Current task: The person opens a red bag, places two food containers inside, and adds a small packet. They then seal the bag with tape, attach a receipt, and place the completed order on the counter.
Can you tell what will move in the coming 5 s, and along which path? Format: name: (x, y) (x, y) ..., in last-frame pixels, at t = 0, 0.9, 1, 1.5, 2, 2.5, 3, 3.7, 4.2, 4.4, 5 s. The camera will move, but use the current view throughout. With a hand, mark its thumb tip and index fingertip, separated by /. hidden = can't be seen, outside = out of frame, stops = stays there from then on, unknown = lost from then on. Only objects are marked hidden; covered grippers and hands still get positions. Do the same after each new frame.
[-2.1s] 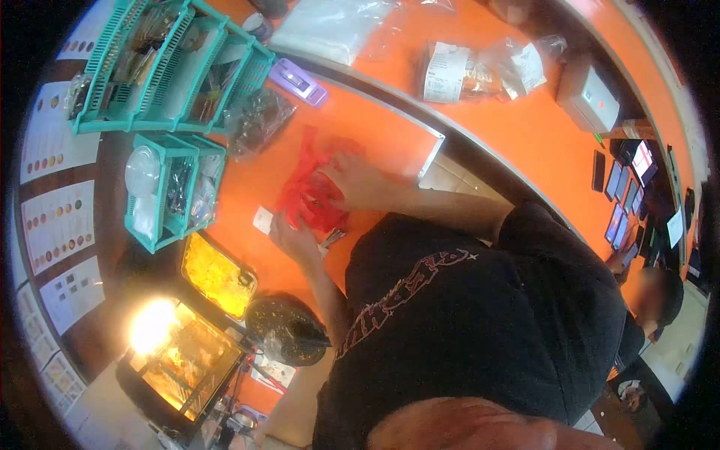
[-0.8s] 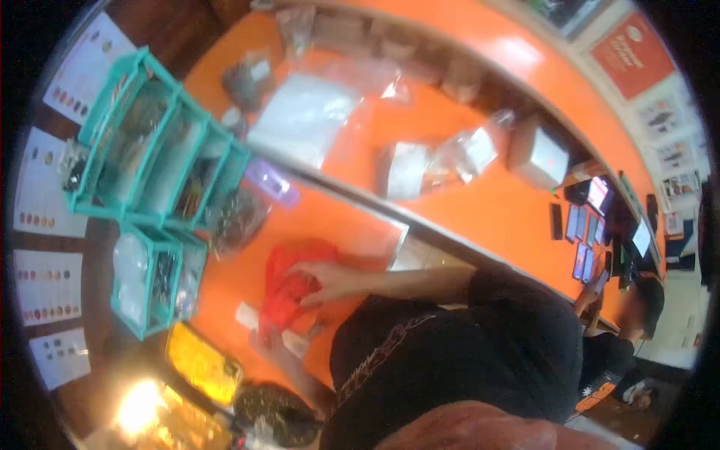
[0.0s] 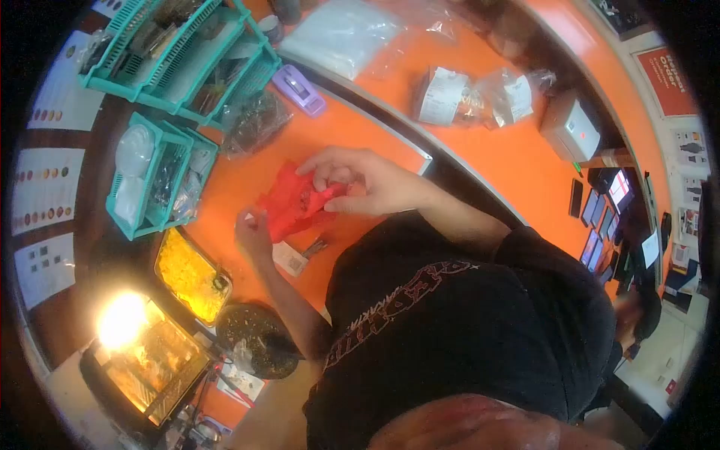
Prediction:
red tote bag: (295, 200) (299, 187) (291, 181) (332, 163) (303, 171) (275, 208) (272, 220) (286, 217) (297, 204) (300, 203) (294, 213)
clear bag of food with white label: (450, 98) (450, 98) (450, 98) (450, 98) (450, 98) (450, 98) (450, 98) (450, 98) (451, 96) (458, 85) (559, 1)
left hand: (267, 211)/(251, 206) (259, 183)/(234, 170) (250, 181)/(220, 169) (265, 210)/(223, 181) (233, 201)/(206, 189) (231, 264)/(218, 261) (277, 254)/(247, 247) (334, 240)/(330, 244) (336, 235)/(333, 240) (334, 233)/(332, 236) (339, 238)/(338, 241)
right hand: (331, 208)/(304, 177) (358, 214)/(342, 212) (354, 220)/(335, 219) (289, 230)/(250, 205) (307, 206)/(279, 172) (319, 203)/(290, 179) (324, 209)/(291, 185) (285, 186)/(275, 179) (482, 87)/(482, 76) (494, 51)/(495, 43) unknown

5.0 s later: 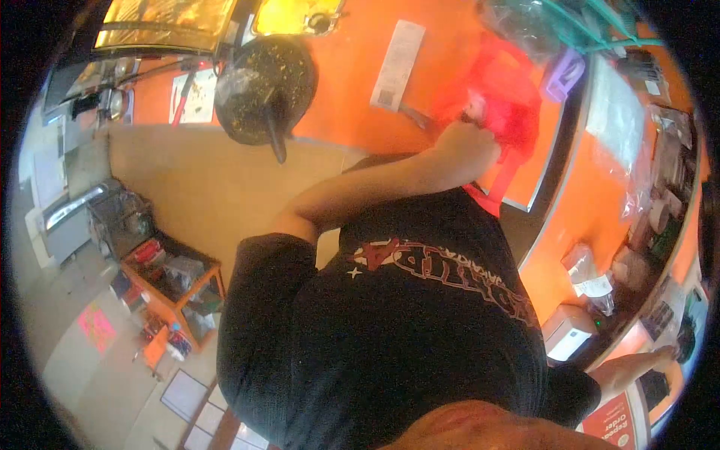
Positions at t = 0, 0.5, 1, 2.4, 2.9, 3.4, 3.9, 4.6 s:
red tote bag: (495, 103) (505, 106) (495, 89) hidden (499, 105) (502, 106) (495, 98) (502, 86)
small slim clear packet: hidden hidden hidden hidden hidden (498, 91) (466, 30) (490, 70)
left hand: (483, 159)/(475, 158) (500, 140)/(493, 132) (492, 108)/(488, 98) unknown
right hand: (685, 341)/(680, 344) (610, 192)/(623, 160) (504, 102)/(506, 66) unknown

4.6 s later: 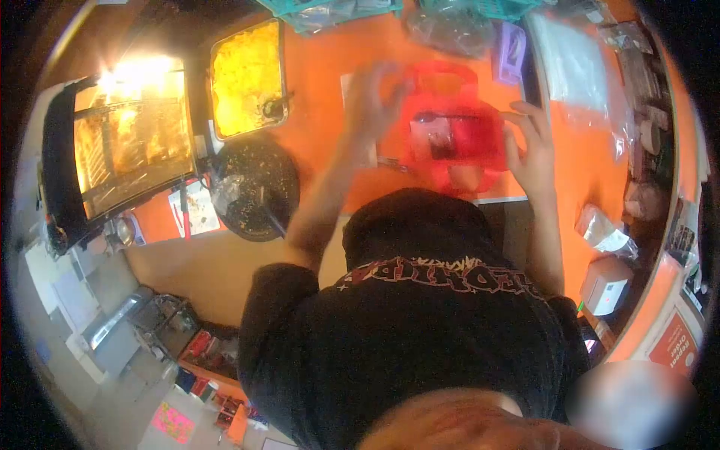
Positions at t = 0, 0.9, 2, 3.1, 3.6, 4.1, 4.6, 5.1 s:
red tote bag: (452, 133) (442, 152) (451, 156) (459, 156) (456, 150) (462, 148) (478, 154) (485, 168)
long white receipt: (350, 103) (350, 103) (351, 126) (462, 185) (467, 184) (471, 169) (475, 180) (477, 188)
small metal stapler: (393, 164) (393, 164) hidden (429, 169) (429, 170) (446, 173) (469, 154) (469, 165)
left hand: (412, 85)/(398, 66) (400, 134)/(401, 126) (349, 110)/(336, 109) (443, 163)/(435, 170) (445, 164)/(443, 172) (456, 174)/(445, 167) (456, 158)/(459, 143) (460, 160)/(459, 151)
right hand: (506, 129)/(506, 115) (468, 138)/(462, 130) (478, 137)/(473, 130) (465, 140)/(466, 125) (472, 136)/(467, 127) (478, 136)/(470, 126) (473, 144)/(468, 136) (476, 151)/(472, 143)

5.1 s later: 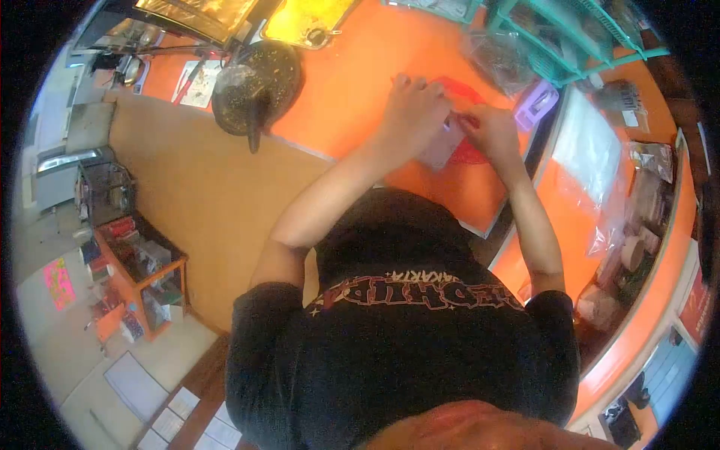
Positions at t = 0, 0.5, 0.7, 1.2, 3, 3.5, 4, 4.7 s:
red tote bag: (459, 126) (451, 123) (451, 121) (453, 120) hidden hidden (441, 126) (445, 121)
long white receipt: (443, 146) (443, 146) (439, 143) (443, 147) hidden hidden (436, 164) (437, 164)
small metal stapler: (446, 125) (444, 120) (444, 118) (450, 119) (354, 134) stops

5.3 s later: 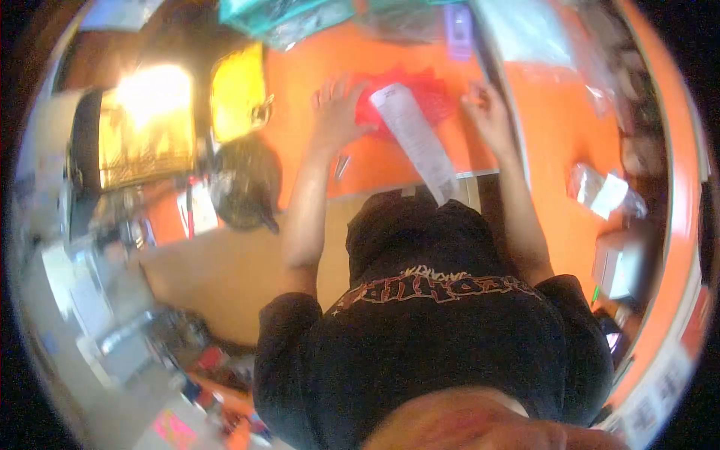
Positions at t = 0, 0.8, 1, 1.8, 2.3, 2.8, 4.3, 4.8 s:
red tote bag: (403, 103) (478, 99) (634, 131) hidden hidden hidden hidden hidden
long white receipt: (417, 139) (501, 110) (646, 139) hidden hidden hidden hidden hidden
left hand: (368, 123)/(359, 84) (477, 61)/(494, 57) (643, 67)/(648, 57) unknown
right hand: (464, 97)/(470, 84) (457, 295)/(453, 295) (480, 291)/(476, 289) (498, 301)/(495, 300) (494, 299)/(492, 298) (489, 300)/(487, 298) (468, 277)/(466, 273) (481, 302)/(480, 296)

